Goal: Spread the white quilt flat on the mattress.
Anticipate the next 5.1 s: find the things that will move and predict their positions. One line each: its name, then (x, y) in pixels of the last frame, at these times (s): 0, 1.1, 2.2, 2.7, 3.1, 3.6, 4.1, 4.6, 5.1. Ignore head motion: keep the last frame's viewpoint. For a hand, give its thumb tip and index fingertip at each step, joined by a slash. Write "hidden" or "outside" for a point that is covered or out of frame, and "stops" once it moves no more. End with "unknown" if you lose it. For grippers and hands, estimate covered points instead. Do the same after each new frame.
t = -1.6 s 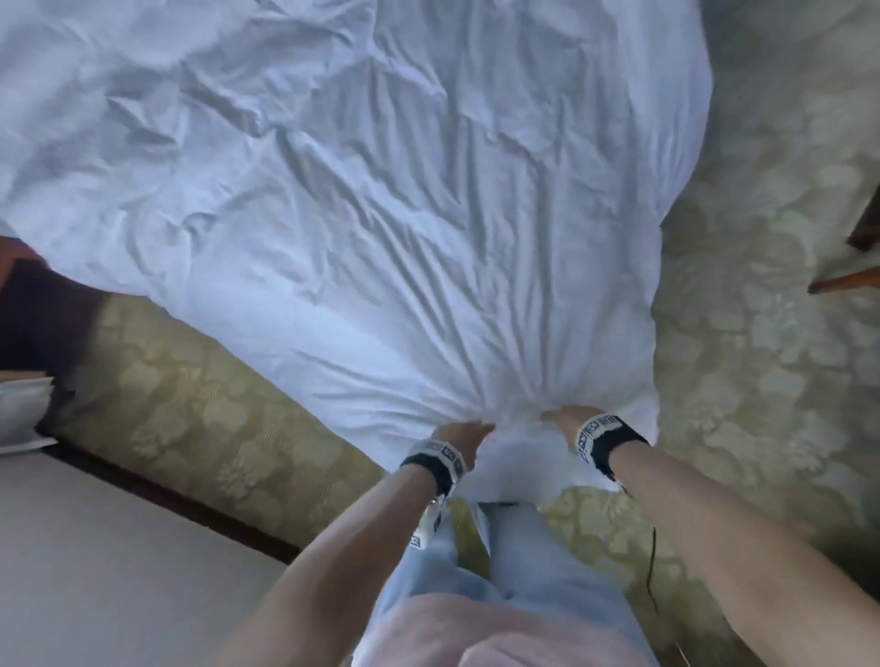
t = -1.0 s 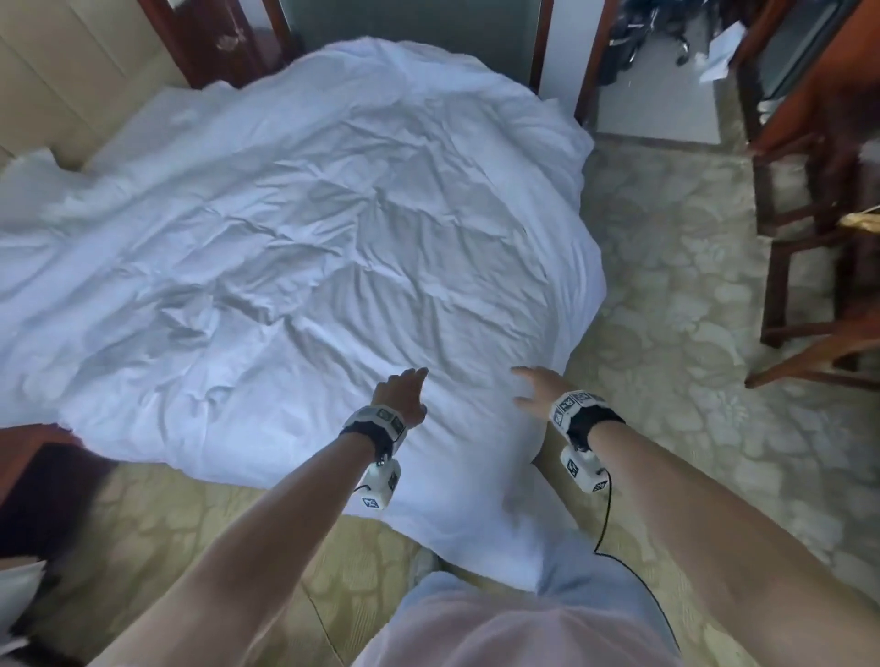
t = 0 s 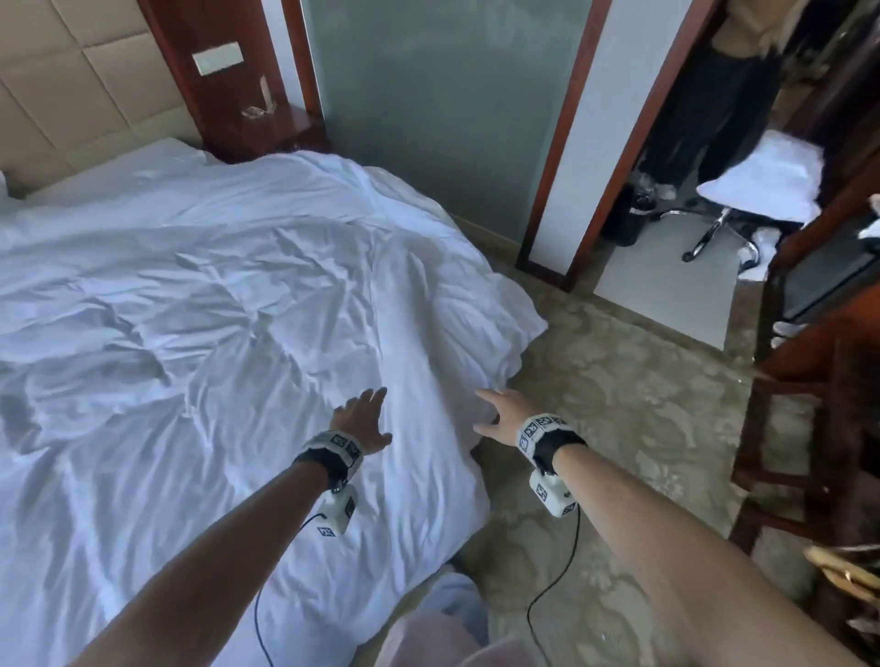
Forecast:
white quilt: (220, 351) (220, 351) (359, 209) (346, 212) (221, 382) (221, 382) (221, 382) (221, 382) (138, 147)
left hand: (392, 432)/(383, 383) (490, 253)/(457, 246) (511, 232)/(510, 234) (521, 242)/(502, 253) (440, 204)/(419, 211) (329, 127)/(305, 131) (241, 129)/(215, 135) (209, 173)/(192, 180) (202, 144)/(201, 151)
right hand: (474, 427)/(478, 390) (520, 226)/(491, 216) (465, 210)/(467, 217) (475, 200)/(468, 220) (409, 163)/(391, 172) (325, 104)/(305, 107) (238, 102)/(219, 105) (186, 153)/(148, 147) (153, 121)/(153, 135)

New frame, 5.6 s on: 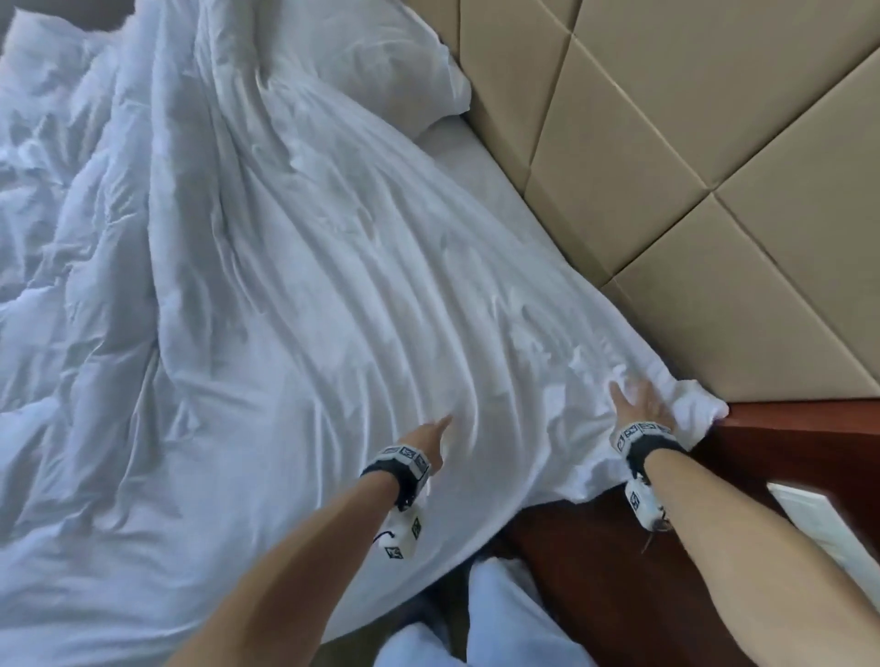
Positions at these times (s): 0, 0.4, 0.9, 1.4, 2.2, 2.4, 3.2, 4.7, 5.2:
white quilt: (234, 289) (164, 319) stops
left hand: (426, 454)/(452, 411) (377, 445)/(393, 396) (40, 634)/outside outside outside outside outside outside outside
right hand: (612, 418)/(614, 386) (464, 418)/(458, 386) (140, 516)/(141, 465) outside outside outside outside outside outside

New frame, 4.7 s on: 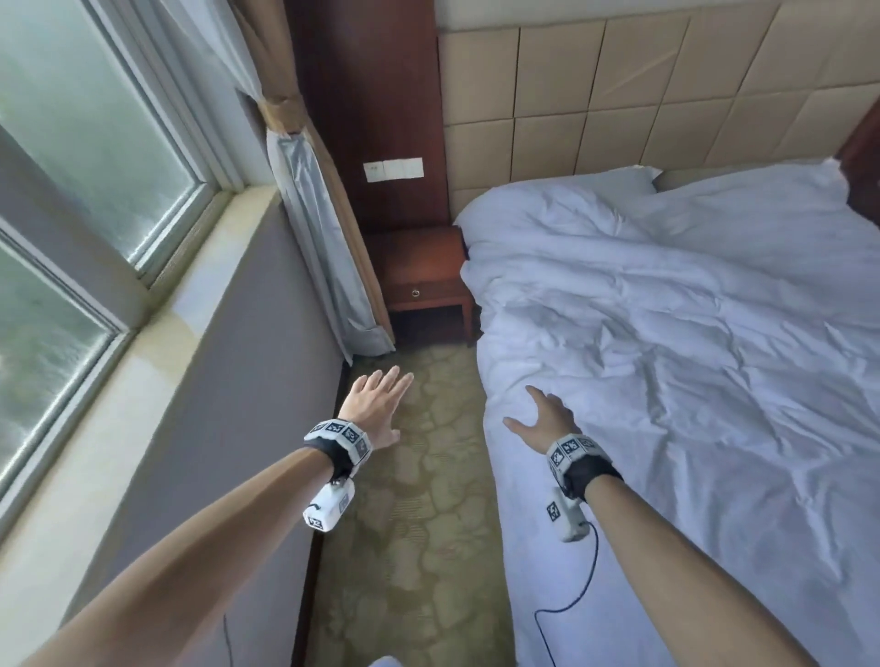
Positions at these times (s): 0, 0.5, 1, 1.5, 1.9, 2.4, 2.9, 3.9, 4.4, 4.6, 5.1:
white quilt: (715, 371) (715, 371) (715, 371) (715, 371) (630, 213) (632, 192) (615, 188) (576, 154) (600, 233) (599, 260) (599, 264)
left hand: (402, 433)/(410, 369) (447, 252)/(470, 220) (521, 185)/(548, 193) (542, 203)/(556, 215) (549, 181)/(549, 187) (521, 171)/(529, 178) (498, 187)/(506, 194) (476, 142)/(490, 135) (483, 247)/(495, 255) (491, 267)/(517, 265) (481, 276)/(483, 282)
right hand: (505, 420)/(530, 390) (512, 272)/(540, 265) (554, 232)/(581, 239) (540, 210)/(557, 241) (543, 205)/(560, 212) (523, 199)/(546, 209) (499, 174)/(527, 177) (488, 182)/(509, 171) (488, 281)/(520, 282) (483, 302)/(522, 294) (503, 318)/(503, 320)

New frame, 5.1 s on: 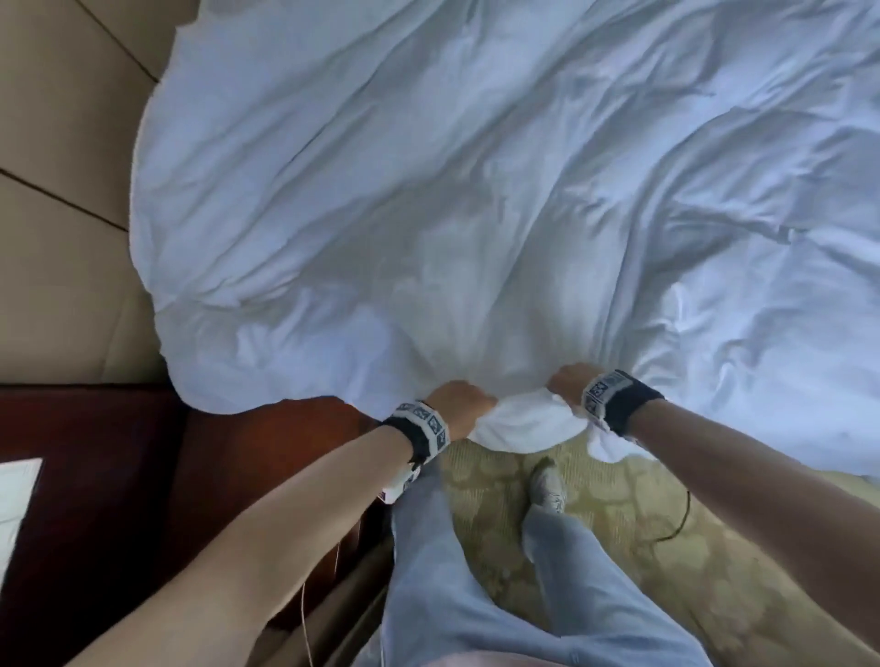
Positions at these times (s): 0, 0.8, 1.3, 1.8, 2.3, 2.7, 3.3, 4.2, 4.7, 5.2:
white quilt: (564, 179) (566, 167) (566, 167) (566, 167) outside outside (571, 163) (571, 163) (571, 163) outside
left hand: (467, 406)/(478, 406) (299, 243)/(307, 197) (256, 76)/(230, 22) (255, 77)/(233, 63) outside (206, 108)/(201, 86) (386, 189)/(388, 137) (857, 359)/outside outside outside
right hand: (571, 392)/(556, 387) (480, 299)/(475, 254) (288, 19)/outside outside outside (205, 33)/(218, 13) (525, 213)/(542, 172) outside outside outside

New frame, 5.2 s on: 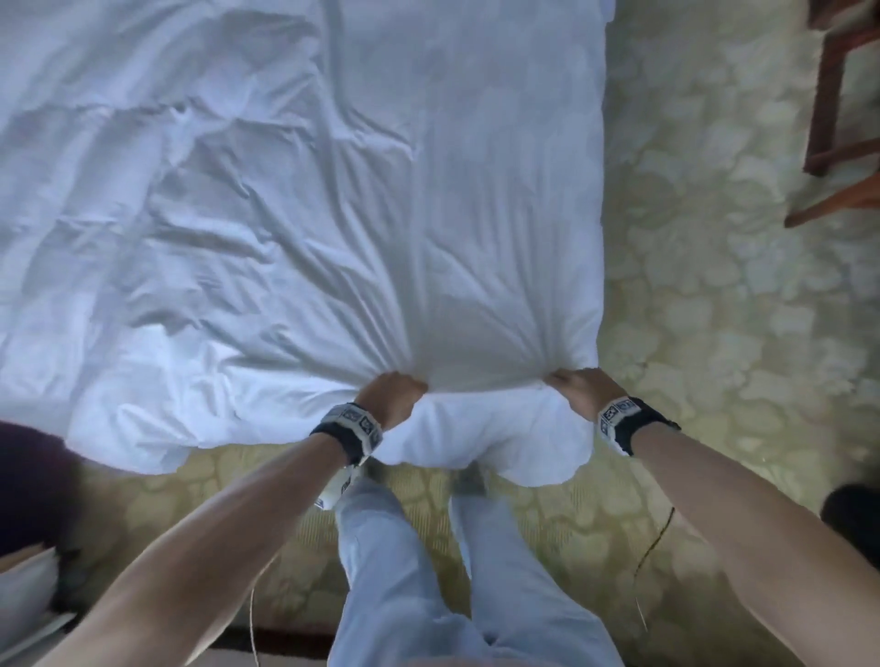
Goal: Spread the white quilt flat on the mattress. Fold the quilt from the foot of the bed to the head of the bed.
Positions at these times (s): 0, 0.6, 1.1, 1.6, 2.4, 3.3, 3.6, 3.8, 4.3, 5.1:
white quilt: (275, 193) (294, 151) (223, 151) (223, 151) (223, 151) (223, 151) (223, 151) (223, 151) (223, 151) outside
left hand: (400, 391)/(414, 395) (421, 423)/(440, 401) (611, 232)/(592, 189) (641, 43)/outside outside outside outside outside outside outside
right hand: (589, 398)/(556, 390) (549, 422)/(540, 397) (743, 181)/(726, 149) outside outside outside outside outside outside outside

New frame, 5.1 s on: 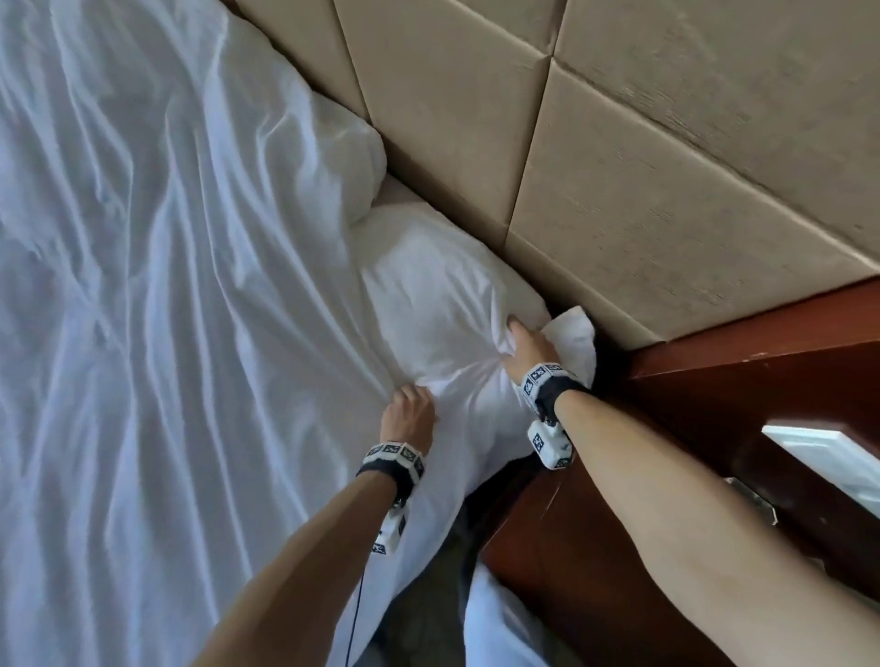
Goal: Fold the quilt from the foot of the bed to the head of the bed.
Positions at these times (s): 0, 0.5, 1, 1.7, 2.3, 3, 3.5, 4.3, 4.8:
white quilt: (193, 316) (193, 366) outside outside outside outside outside outside outside
left hand: (429, 421)/(419, 401) (495, 465)/(498, 451) (407, 536)/(387, 506) outside outside outside (134, 281)/(87, 232) outside outside
right hand: (506, 355)/(509, 325) (621, 439)/(633, 401) (314, 444)/(350, 395) outside outside (33, 15)/(100, 37) (246, 292)/(266, 252) outside outside

